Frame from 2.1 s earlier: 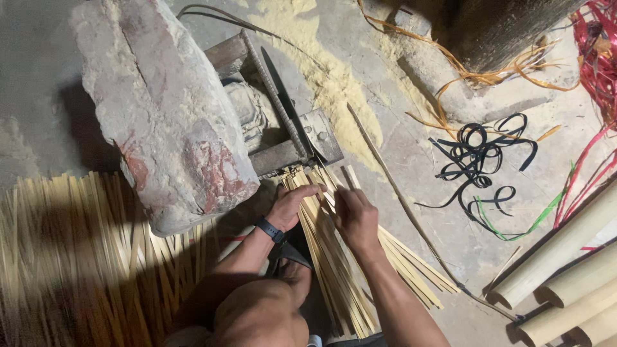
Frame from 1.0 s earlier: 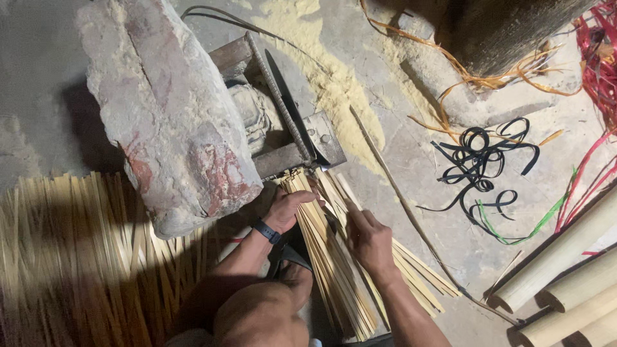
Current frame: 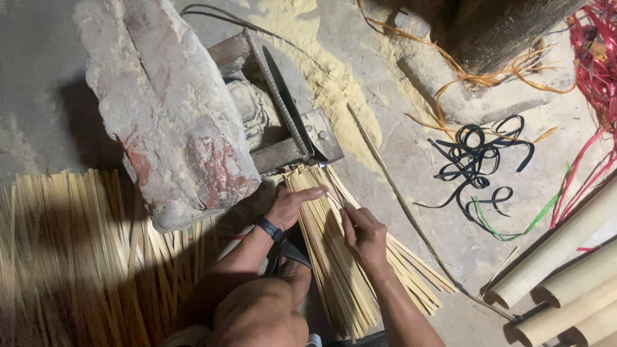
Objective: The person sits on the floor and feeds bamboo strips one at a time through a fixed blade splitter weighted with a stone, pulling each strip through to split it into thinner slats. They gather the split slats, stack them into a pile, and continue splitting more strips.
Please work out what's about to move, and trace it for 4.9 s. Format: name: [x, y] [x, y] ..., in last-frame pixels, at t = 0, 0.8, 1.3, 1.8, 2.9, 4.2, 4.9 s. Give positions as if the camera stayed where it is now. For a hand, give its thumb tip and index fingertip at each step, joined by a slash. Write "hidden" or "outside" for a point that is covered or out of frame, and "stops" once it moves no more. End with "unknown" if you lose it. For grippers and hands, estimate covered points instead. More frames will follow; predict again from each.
thin bamboo strip: [357, 236] [349, 235] [348, 219] [349, 218] hidden hidden hidden
right hand: [343, 213]/[343, 203] [338, 215]/[336, 212] [337, 197]/[336, 193] [323, 188]/[327, 181] [340, 217]/[336, 205] [341, 220]/[340, 207] [338, 218]/[337, 213]

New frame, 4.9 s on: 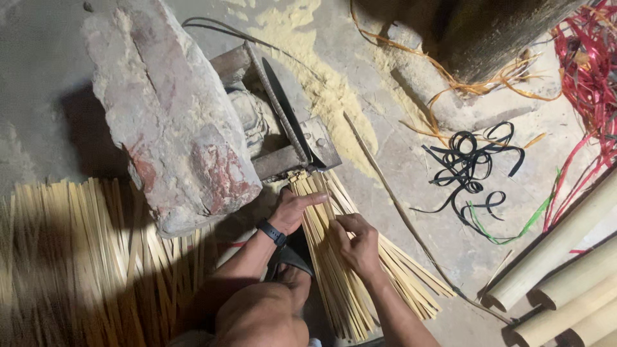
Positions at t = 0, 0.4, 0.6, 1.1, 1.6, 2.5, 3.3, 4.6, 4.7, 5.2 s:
thin bamboo strip: [344, 241] [348, 223] [348, 220] [361, 250] [351, 230] hidden hidden hidden hidden hidden
thin bamboo strip: hidden hidden hidden hidden hidden [341, 244] [351, 245] [351, 223] [356, 230] [351, 219]
left hand: [323, 197]/[325, 190] [316, 198]/[318, 194] [312, 197]/[315, 193] [315, 194]/[319, 194] [305, 202]/[310, 193] [311, 205]/[317, 187] [313, 200]/[317, 200] [316, 195]/[310, 192] [317, 196]/[319, 194] [311, 192]/[318, 190]
right hand: [336, 224]/[335, 218] [330, 200]/[331, 185] [328, 198]/[328, 184] [347, 219]/[347, 209] [338, 203]/[341, 210] [331, 228]/[332, 225] [338, 219]/[337, 213] [330, 200]/[329, 185] [341, 210]/[339, 196] [338, 199]/[335, 192]

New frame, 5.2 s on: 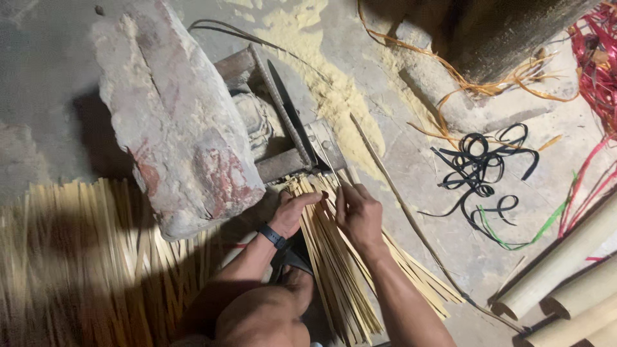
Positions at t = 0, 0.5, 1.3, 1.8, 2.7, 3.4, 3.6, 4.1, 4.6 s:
thin bamboo strip: [357, 222] [355, 222] [358, 228] [368, 253] [357, 228] hidden hidden hidden hidden
thin bamboo strip: hidden hidden hidden hidden hidden [355, 255] [351, 250] [350, 225] [357, 229]
left hand: [317, 194]/[324, 192] [320, 192]/[324, 191] [321, 197]/[307, 193] [318, 198]/[322, 189] [321, 200]/[325, 187] [324, 199]/[327, 189] [325, 199]/[330, 192] [316, 196]/[319, 188] [323, 197]/[315, 188]
right hand: [344, 201]/[341, 195] [334, 200]/[335, 186] [338, 204]/[339, 192] [354, 222]/[352, 206] [339, 207]/[338, 194] [343, 229]/[344, 222] [343, 230]/[341, 221] [330, 192]/[329, 183] [342, 204]/[341, 196]

